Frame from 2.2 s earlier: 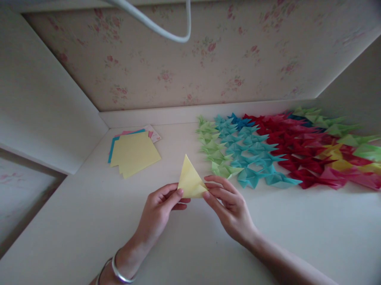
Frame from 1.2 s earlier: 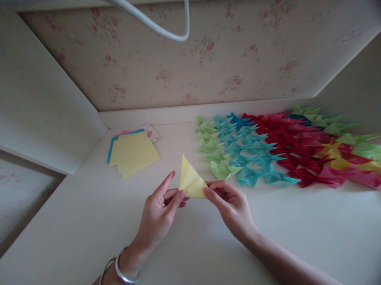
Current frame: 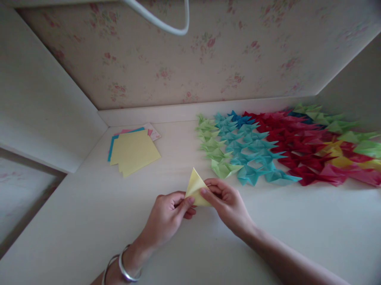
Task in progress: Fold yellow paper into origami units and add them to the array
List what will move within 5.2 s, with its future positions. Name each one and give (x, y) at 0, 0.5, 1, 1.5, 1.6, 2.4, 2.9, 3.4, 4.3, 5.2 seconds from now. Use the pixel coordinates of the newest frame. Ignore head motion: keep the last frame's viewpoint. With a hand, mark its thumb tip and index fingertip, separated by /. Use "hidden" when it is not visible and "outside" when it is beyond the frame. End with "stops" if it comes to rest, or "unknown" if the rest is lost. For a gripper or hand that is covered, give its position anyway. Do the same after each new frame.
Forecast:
folded yellow origami paper: (196, 188) (194, 186) (186, 182) (208, 219) (207, 219) (200, 193) (196, 205) (196, 208) (197, 207) (196, 221)
left hand: (195, 198)/(197, 206) (191, 193)/(191, 202) (183, 186)/(182, 200) (200, 211)/(192, 231) (199, 211)/(191, 231) (194, 205)/(189, 196) (200, 209)/(194, 205) (201, 213)/(194, 210) (191, 194)/(195, 189) (189, 193)/(188, 204)
right hand: (199, 192)/(199, 187) (196, 198)/(199, 181) (207, 183)/(207, 180) (200, 192)/(199, 201) (203, 184)/(202, 194) (202, 187)/(199, 197) (197, 198)/(190, 196) (195, 205)/(191, 191) (200, 198)/(198, 181) (192, 218)/(190, 196)

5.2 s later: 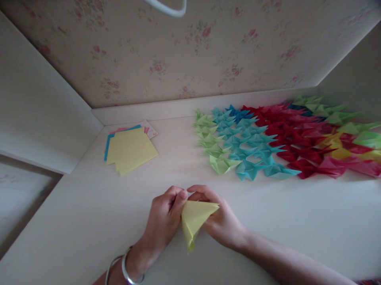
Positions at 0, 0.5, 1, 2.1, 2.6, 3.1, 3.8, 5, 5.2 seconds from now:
folded yellow origami paper: (195, 219) (195, 223) (189, 217) (194, 219) (184, 210) (187, 207) (188, 192) (188, 197) (192, 198)
left hand: (186, 191)/(186, 201) (194, 192)/(194, 201) (188, 191)/(186, 192) (188, 191)/(181, 209) (182, 184)/(183, 183) (179, 185)/(181, 179) (184, 202)/(186, 187) (191, 201)/(196, 200) (192, 200)/(192, 214)
right hand: (191, 215)/(188, 193) (197, 217)/(190, 198) (205, 202)/(196, 204) (195, 195)/(195, 208) (200, 202)/(190, 190) (202, 196)/(198, 195) (197, 205)/(192, 192) (201, 194)/(194, 196) (201, 191)/(199, 195)

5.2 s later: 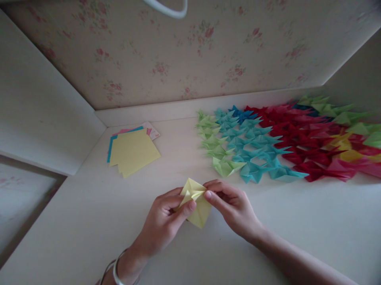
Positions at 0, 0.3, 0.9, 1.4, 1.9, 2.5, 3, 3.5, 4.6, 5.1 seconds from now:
folded yellow origami paper: (196, 202) (195, 205) (198, 204) (200, 205) (202, 203) (195, 218) (198, 223) (193, 220) (193, 222) (190, 214)
left hand: (195, 204)/(196, 219) (193, 199)/(195, 212) (190, 198)/(191, 182) (193, 198)/(193, 182) (195, 199)/(198, 187) (187, 193)/(188, 198) (190, 196)/(192, 202) (187, 192)/(187, 200) (190, 192)/(190, 199) (192, 192)/(193, 195)
right hand: (205, 195)/(202, 198) (202, 196)/(200, 202) (203, 191)/(205, 194) (204, 190)/(201, 194) (206, 186)/(204, 190) (196, 200)/(192, 206) (192, 214)/(187, 205) (199, 200)/(191, 197) (201, 204)/(190, 189) (202, 204)/(191, 201)

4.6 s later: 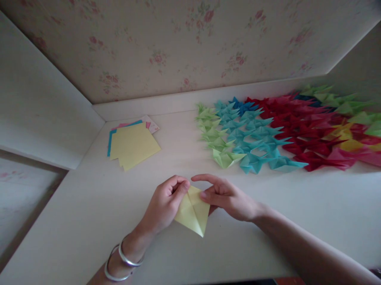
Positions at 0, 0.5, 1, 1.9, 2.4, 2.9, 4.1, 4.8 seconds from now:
folded yellow origami paper: (193, 211) (191, 203) (197, 194) (201, 199) (192, 186) (193, 197) (196, 194) (196, 182)
left hand: (191, 182)/(191, 189) (192, 182)/(193, 185) (195, 195)/(203, 191) (190, 205)/(194, 194) (193, 192)/(195, 182) (189, 188)/(191, 192) (189, 184)/(188, 192) (192, 183)/(191, 182)
right hand: (201, 193)/(191, 180) (203, 193)/(192, 190) (207, 189)/(198, 189) (219, 197)/(211, 189) (203, 186)/(208, 200) (200, 192)/(204, 205) (191, 203)/(192, 200) (199, 182)/(196, 178)

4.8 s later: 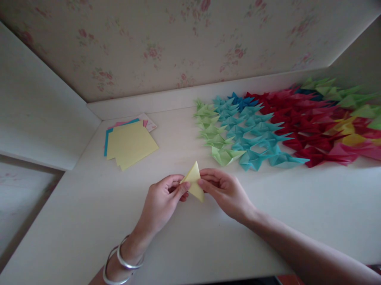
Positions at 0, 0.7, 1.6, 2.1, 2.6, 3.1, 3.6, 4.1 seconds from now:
folded yellow origami paper: (194, 181) (195, 182) (191, 187) (193, 191) (188, 192) (189, 196) (192, 197) (192, 201)
left hand: (190, 182)/(189, 181) (189, 182)/(192, 185) (191, 187)/(194, 186) (186, 191)/(196, 187) (190, 192)/(197, 194) (193, 195)/(200, 198) (193, 196)/(200, 202) (189, 198)/(198, 205)
right hand: (197, 181)/(194, 177) (198, 181)/(196, 193) (201, 187)/(200, 184) (201, 195)/(200, 182) (205, 194)/(200, 190) (204, 198)/(199, 195) (201, 204)/(195, 194) (197, 205)/(193, 201)

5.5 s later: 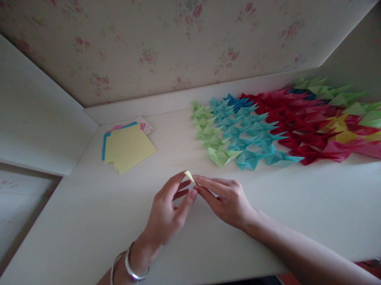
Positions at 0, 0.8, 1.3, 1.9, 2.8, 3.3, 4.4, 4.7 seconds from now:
folded yellow origami paper: (190, 178) (191, 185) (193, 189) (198, 196) (194, 200) (192, 199) (193, 185) (194, 192)
left hand: (192, 192)/(191, 177) (189, 185)/(194, 172) (187, 182)/(189, 178) (193, 188)/(193, 184) (192, 187)/(194, 188) (191, 185)/(193, 180) (188, 197)/(192, 183) (186, 200)/(195, 188)
right hand: (200, 188)/(191, 181) (198, 188)/(191, 179) (199, 191)/(190, 187) (201, 191)/(194, 192) (205, 195)/(188, 192) (205, 192)/(184, 189) (203, 189)/(195, 179) (202, 194)/(197, 193)

